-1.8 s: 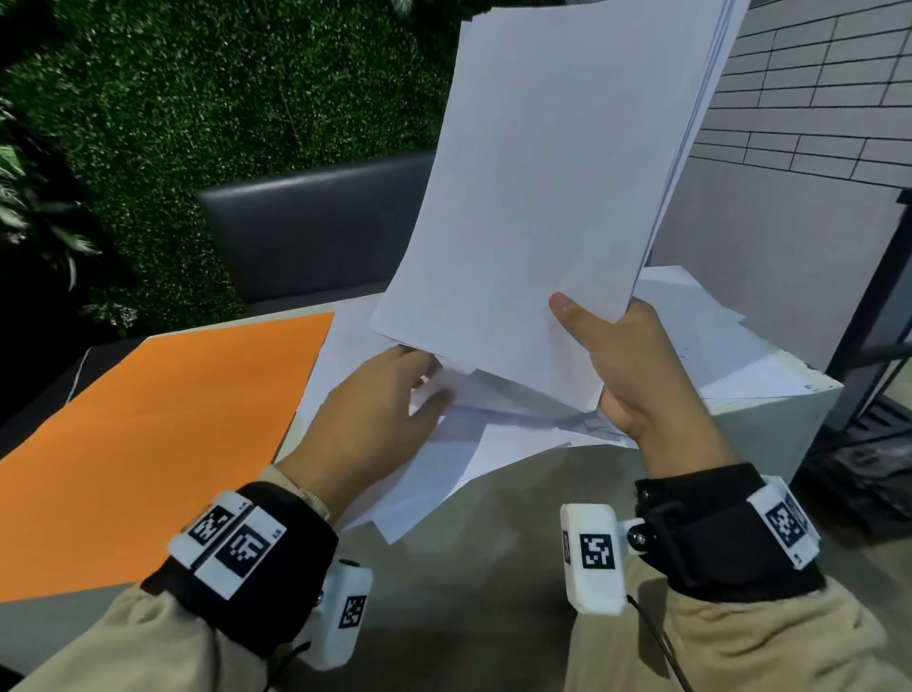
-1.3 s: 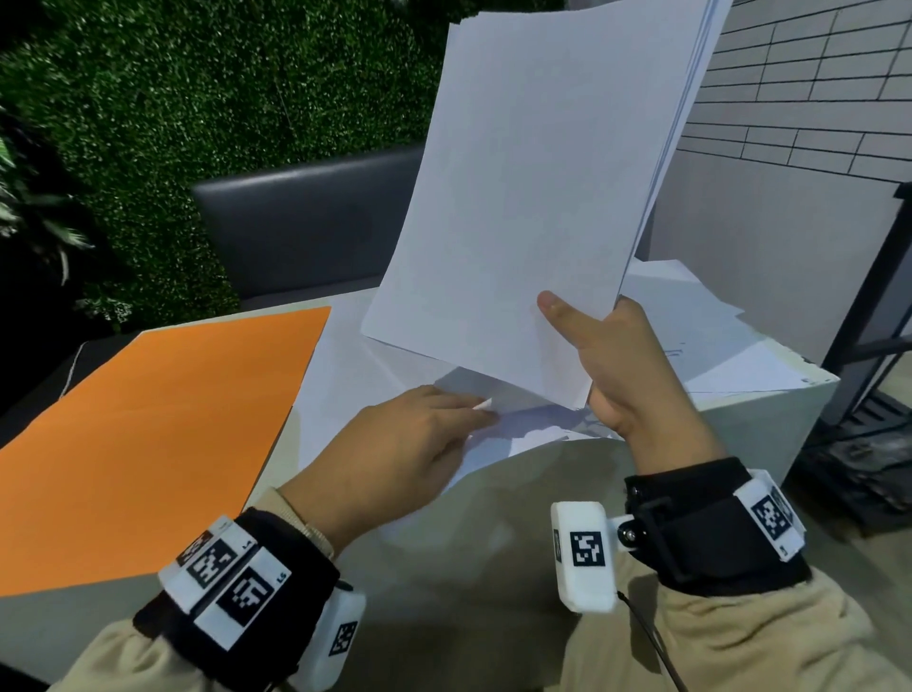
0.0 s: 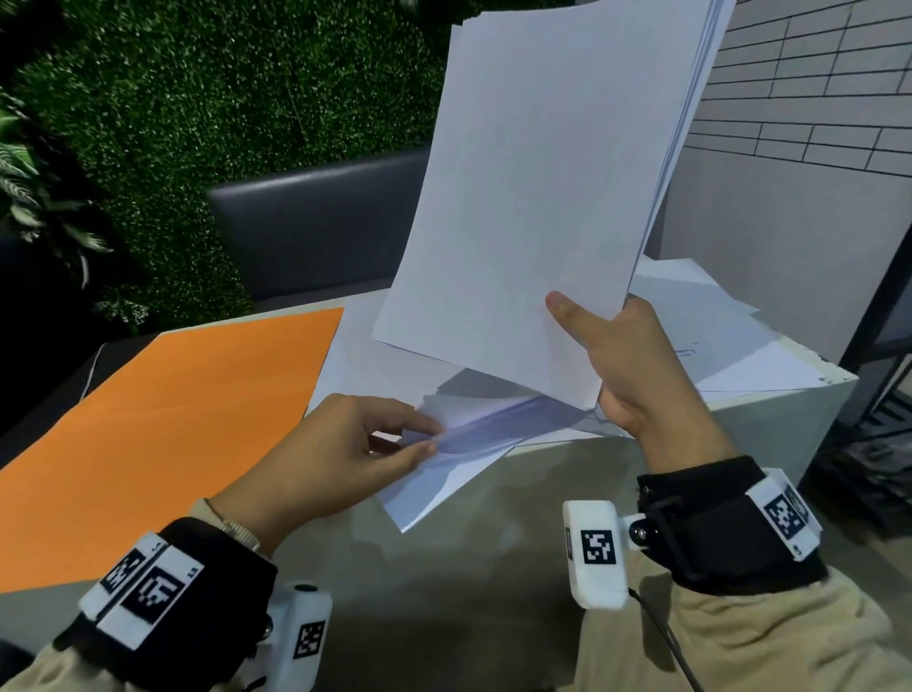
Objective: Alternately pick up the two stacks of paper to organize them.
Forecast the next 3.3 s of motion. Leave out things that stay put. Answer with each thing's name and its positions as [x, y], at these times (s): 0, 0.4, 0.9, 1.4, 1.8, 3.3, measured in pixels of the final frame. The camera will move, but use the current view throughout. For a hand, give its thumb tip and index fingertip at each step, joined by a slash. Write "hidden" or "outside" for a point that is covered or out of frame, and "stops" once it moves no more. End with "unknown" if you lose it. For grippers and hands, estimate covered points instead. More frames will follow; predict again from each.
stack of white paper: [549, 197] [560, 194] [661, 197] [642, 200] [639, 197] [461, 304]
bunch of loose white sheets: [470, 421] [463, 403] [418, 360] [419, 370] [420, 373] [445, 303]
left hand: [426, 445]/[437, 433] [390, 423]/[390, 434] [294, 395]/[294, 377] [345, 469]/[373, 448] [356, 449]/[392, 439] [330, 405]/[336, 447]
right hand: [554, 290]/[558, 282] [563, 285]/[566, 274] [627, 266]/[637, 251] [608, 275]/[616, 262] [608, 274]/[615, 263] [543, 342]/[532, 328]

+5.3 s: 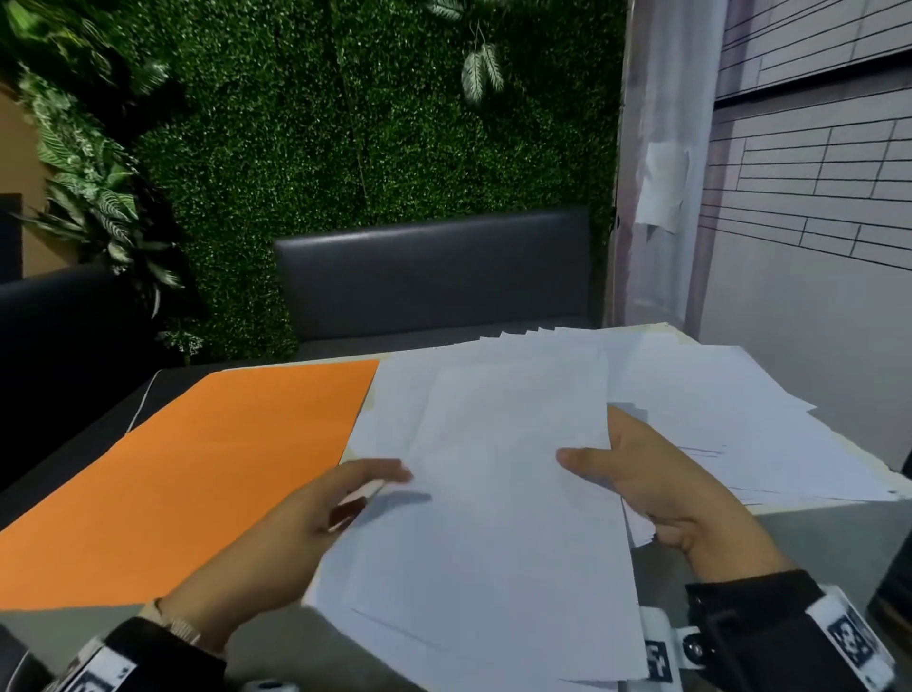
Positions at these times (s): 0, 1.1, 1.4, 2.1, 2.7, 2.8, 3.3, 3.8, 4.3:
stack of white paper: [492, 499] [454, 450] [463, 447] [429, 319] [410, 340] [407, 340] [417, 334] [429, 358] [416, 330]
left hand: [412, 506]/[423, 468] [369, 402]/[320, 297] [362, 446]/[363, 414] [361, 378]/[351, 347] [341, 365]/[328, 342] [332, 368]/[328, 345] [374, 412]/[377, 383] [392, 407]/[391, 393] [400, 437]/[398, 426]
right hand: [560, 449]/[550, 416] [553, 423]/[527, 425] [541, 411]/[524, 394] [489, 377]/[492, 372] [462, 381]/[472, 368] [465, 391]/[474, 375] [470, 384]/[472, 377] [456, 404]/[465, 392] [477, 428]/[481, 425]

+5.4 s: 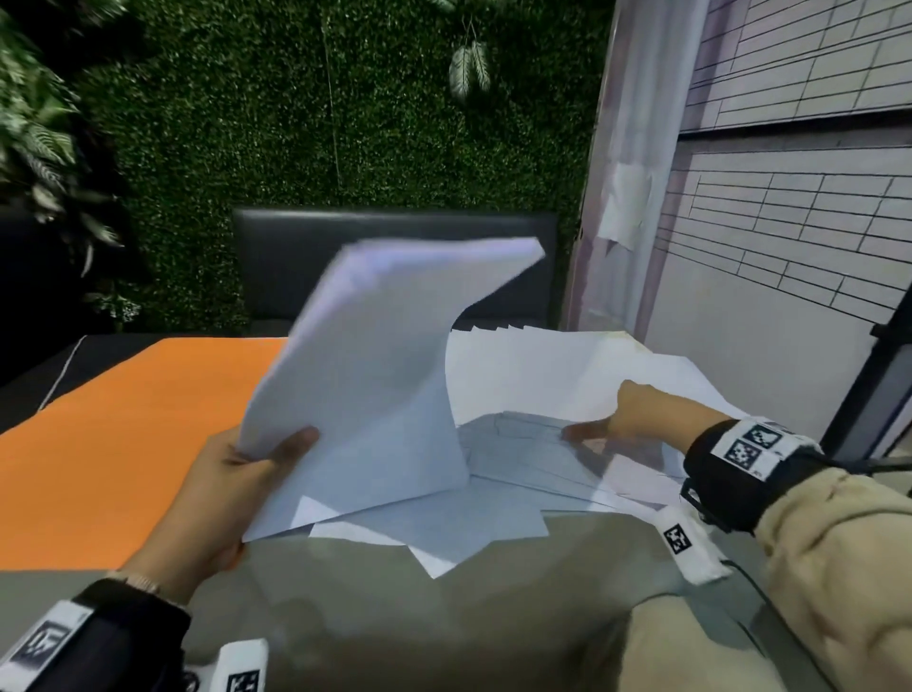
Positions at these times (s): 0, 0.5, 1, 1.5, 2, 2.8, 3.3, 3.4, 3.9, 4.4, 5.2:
stack of white paper: [373, 385] [375, 433] [314, 358] [329, 360] [335, 364] [341, 367] [329, 369] [303, 374] [377, 393] [448, 227] [425, 325]
bunch of loose white sheets: [549, 392] [572, 386] [561, 387] [562, 388] [563, 389] [569, 375] [524, 324] [454, 357] hidden hidden hidden
left hand: [309, 433]/[318, 437] [299, 435]/[323, 431] [280, 410]/[303, 407] [285, 416]/[306, 416] [287, 416]/[306, 413] [291, 418]/[312, 416] [285, 410]/[310, 411] [278, 402]/[308, 411] [303, 419]/[318, 399] [343, 308]/[369, 298] [364, 323]/[324, 293]
right hand: [556, 432]/[613, 404] [594, 425]/[625, 418] [609, 431]/[632, 389] [609, 429]/[635, 390] [618, 437]/[636, 412] [627, 403]/[636, 386] [614, 366]/[607, 359] [548, 387]/[533, 384] [493, 416]/[464, 430] [504, 297]/[503, 305] [479, 339]/[481, 327]

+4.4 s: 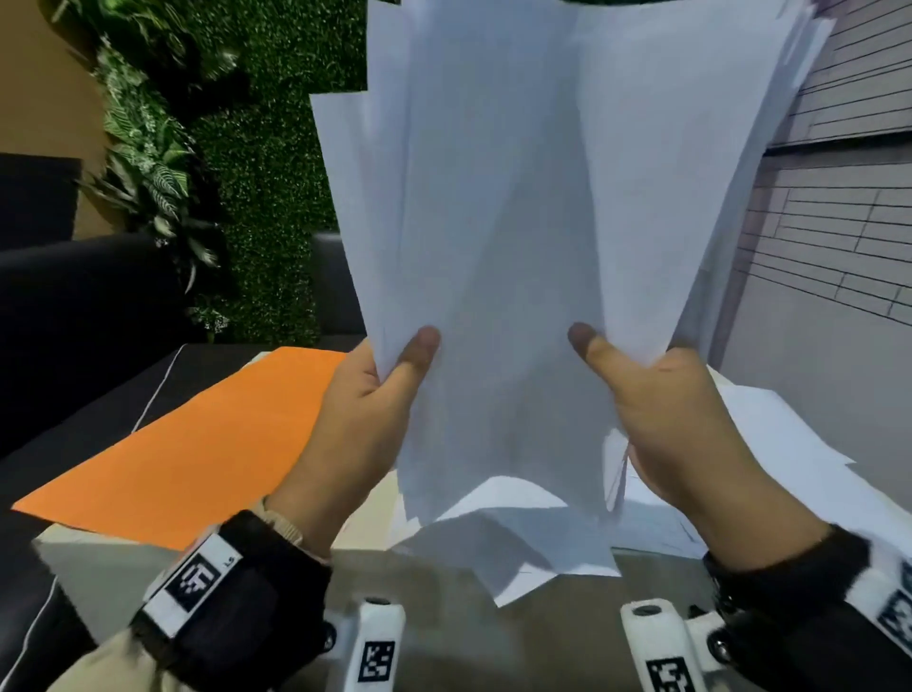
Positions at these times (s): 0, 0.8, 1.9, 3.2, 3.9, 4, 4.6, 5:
stack of white paper: [527, 257] [499, 350] [468, 357] [468, 404] [469, 413] [443, 434] [487, 409] [507, 388]
bunch of loose white sheets: [805, 464] [805, 464] [805, 464] [789, 435] [692, 306] [559, 356] [525, 403] hidden
left hand: [425, 332]/[448, 323] [440, 346]/[404, 316] [435, 435]/[439, 433] [428, 443]/[436, 439] [422, 431]/[438, 430] [413, 421]/[432, 424] [428, 444]/[431, 426] [420, 442]/[431, 428]
right hand: [581, 325]/[580, 333] [552, 366]/[554, 353] [574, 454]/[566, 443] outside/[859, 458] [836, 392]/[811, 298] [656, 442]/[603, 373] [541, 457]/[581, 387] [575, 412]/[574, 398]

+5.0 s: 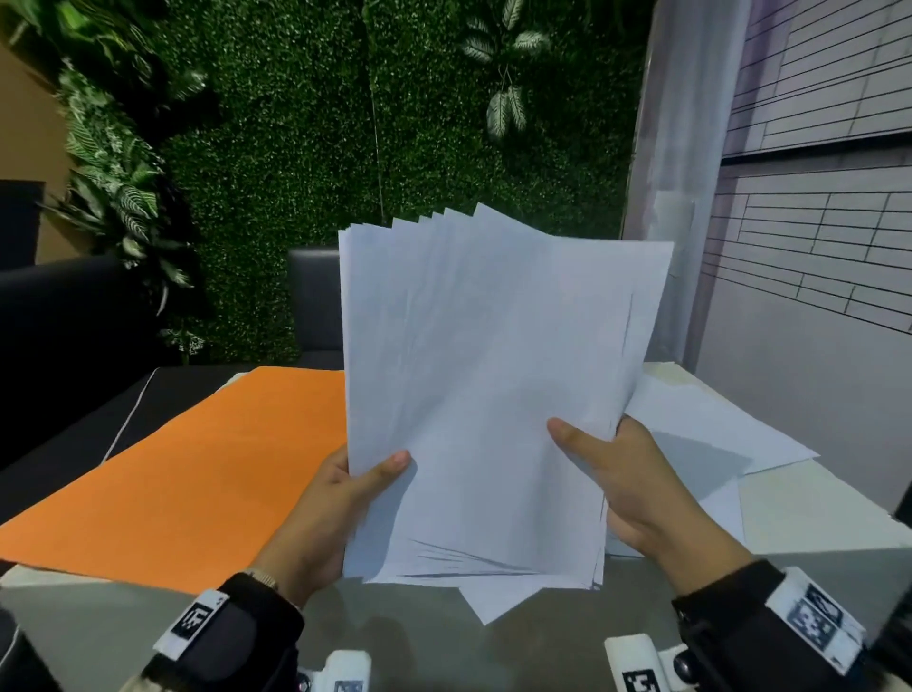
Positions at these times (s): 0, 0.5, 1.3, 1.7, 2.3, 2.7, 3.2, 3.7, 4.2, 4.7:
stack of white paper: [484, 399] [489, 277] [478, 351] [465, 345] [449, 360] [409, 411] [403, 407] stops
bunch of loose white sheets: hidden hidden hidden hidden [622, 412] [622, 412] [622, 412] [622, 412] [590, 428] [561, 427]
left hand: [400, 458]/[411, 444] [422, 379]/[417, 355] [414, 352]/[374, 317] [405, 382]/[376, 353] [406, 433]/[410, 422] [374, 460]/[380, 449] stops
right hand: [552, 421]/[550, 407] [534, 365]/[552, 348] [532, 363]/[530, 360] [512, 421]/[526, 412] [515, 400]/[510, 388] [564, 523]/[567, 458] [578, 492]/[580, 447] [577, 500]/[585, 468] [568, 491]/[568, 479] [577, 483]/[573, 492]

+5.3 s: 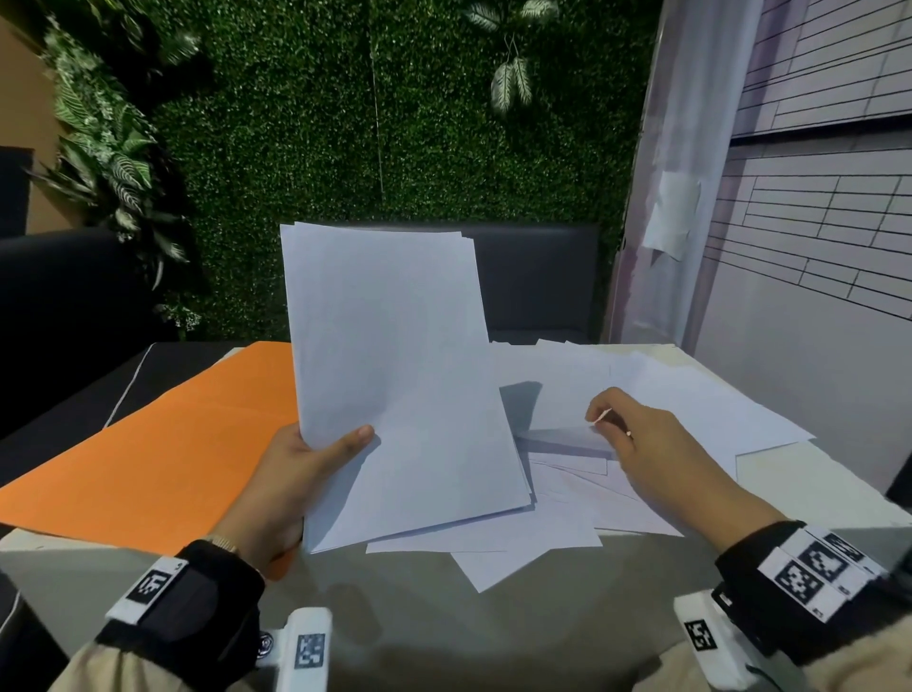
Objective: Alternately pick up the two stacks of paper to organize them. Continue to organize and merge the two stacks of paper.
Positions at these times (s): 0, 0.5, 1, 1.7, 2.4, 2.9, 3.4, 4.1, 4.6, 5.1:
stack of white paper: [399, 382] [398, 381] [399, 383] [391, 384] [378, 373] [381, 400] [415, 438] [451, 450] [436, 438] [470, 490]
bunch of loose white sheets: [563, 397] [561, 392] [574, 399] [583, 376] [390, 405] [448, 398] [435, 447] hidden hidden hidden
single white sheet: hidden hidden hidden hidden hidden hidden [603, 437] [614, 463] [699, 354] [541, 483]
left hand: [367, 433]/[375, 423] [367, 433]/[373, 422] [367, 434]/[373, 422] [361, 427]/[366, 414] [346, 404]/[369, 410] [356, 401]/[377, 418] [361, 411]/[381, 426] [346, 451]/[366, 441] [347, 430]/[358, 424] [354, 475]/[378, 476]
right hand: [607, 420]/[595, 425] [563, 468]/[564, 431] [579, 470]/[593, 478] [649, 397]/[662, 428] [520, 539]/[481, 522] [578, 542]/[503, 480] [564, 656]/[483, 588] [611, 417]/[604, 416] [741, 339]/[731, 361] [578, 427]/[571, 446]

